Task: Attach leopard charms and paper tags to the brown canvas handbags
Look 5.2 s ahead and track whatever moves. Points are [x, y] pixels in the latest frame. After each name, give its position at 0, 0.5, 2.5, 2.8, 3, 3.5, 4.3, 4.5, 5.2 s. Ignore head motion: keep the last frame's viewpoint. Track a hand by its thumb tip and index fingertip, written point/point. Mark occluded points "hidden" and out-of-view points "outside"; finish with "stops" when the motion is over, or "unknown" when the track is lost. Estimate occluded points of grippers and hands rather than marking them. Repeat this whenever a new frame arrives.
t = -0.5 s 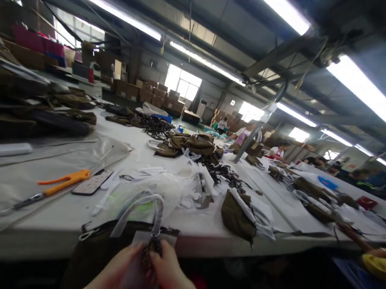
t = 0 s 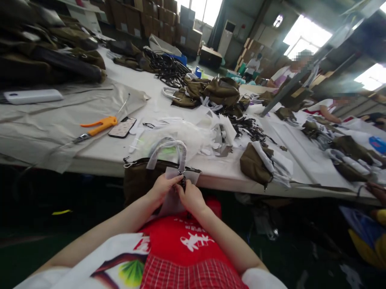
brown canvas handbag: [151, 183] [149, 181] [151, 180] [154, 178] [153, 173] [153, 176] [152, 180] stops
white wrapping paper sheet: [176, 191] [174, 192] [163, 197] [169, 185] [172, 182] [168, 188] [162, 199] [161, 196] [162, 190]
leopard cord charm: [183, 182] [180, 191] hidden hidden hidden hidden hidden hidden hidden
left hand: [183, 177]/[180, 174] [183, 177]/[181, 173] [177, 175]/[179, 182] [177, 174]/[178, 178] [178, 174]/[178, 178] unknown
right hand: [176, 186]/[181, 187] [189, 177]/[193, 183] [177, 172]/[179, 181] [213, 148]/[211, 153] [231, 140]/[230, 144] [230, 145]/[230, 149] [176, 175]/[181, 183] [177, 175]/[180, 183] [161, 184]/[165, 193]

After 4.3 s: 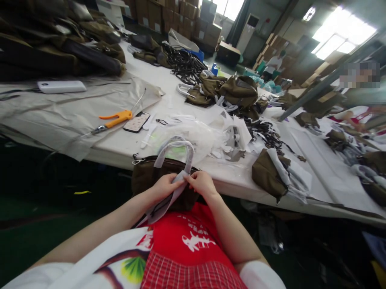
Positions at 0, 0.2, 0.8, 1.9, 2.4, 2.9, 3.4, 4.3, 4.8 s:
white wrapping paper sheet: [168, 199] [168, 196] [169, 190] [160, 198] [163, 197] [166, 196] [168, 196] [163, 194] [163, 184]
left hand: [185, 180]/[183, 182] [183, 178]/[184, 180] [165, 189]/[169, 178] [171, 190]/[171, 196] unknown
right hand: [184, 176]/[189, 185] [185, 177]/[187, 185] [168, 184]/[171, 193] [172, 182]/[174, 193] [244, 144]/[243, 148] [242, 151]/[244, 156] [224, 164]/[225, 167] [164, 195]/[165, 196] [158, 183]/[160, 193]

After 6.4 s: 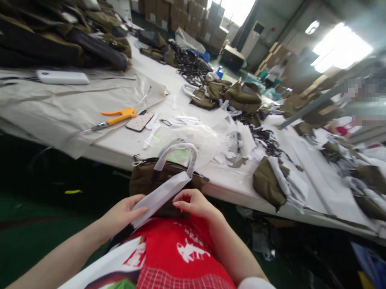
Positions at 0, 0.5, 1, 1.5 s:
right hand: [175, 202]/[175, 203] [244, 153]/[244, 156] unknown

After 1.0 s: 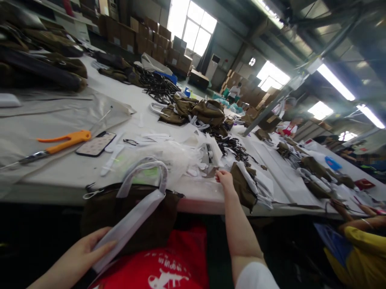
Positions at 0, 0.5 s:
left hand: [118, 235]/[121, 233] [124, 243]/[126, 239]

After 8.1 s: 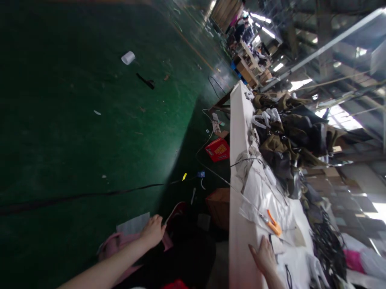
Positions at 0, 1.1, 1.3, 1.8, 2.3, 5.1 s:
white power bank: [272, 175] [272, 175] [272, 175] [269, 173] hidden [220, 89]
left hand: [163, 226]/[161, 222] [202, 222]/[195, 218] [220, 219]/[212, 217] [227, 204]/[216, 202] [214, 142]/[211, 148] [220, 84]/[219, 87]
right hand: [252, 247]/[264, 240] [274, 214]/[269, 211] [275, 207]/[270, 204] [275, 178]/[273, 173] unknown

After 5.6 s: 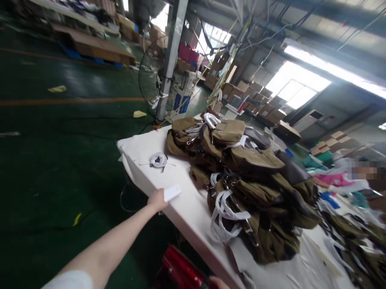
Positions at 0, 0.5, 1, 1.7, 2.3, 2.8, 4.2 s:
white power bank: [171, 193] [175, 182] [175, 182] [175, 182] [175, 182] [175, 182] hidden
red thermos bottle: hidden [206, 241] [184, 213] [145, 209] [113, 225] [126, 215] [159, 197]
red thermos cap: hidden [233, 252] [191, 211] [177, 202] [188, 190] [189, 203] [182, 206]
left hand: [166, 202]/[164, 195] [204, 241]/[216, 212] [183, 229]/[190, 214] [143, 223]/[165, 220] [114, 239]/[142, 227] [135, 226]/[148, 205] [159, 211]/[157, 195]

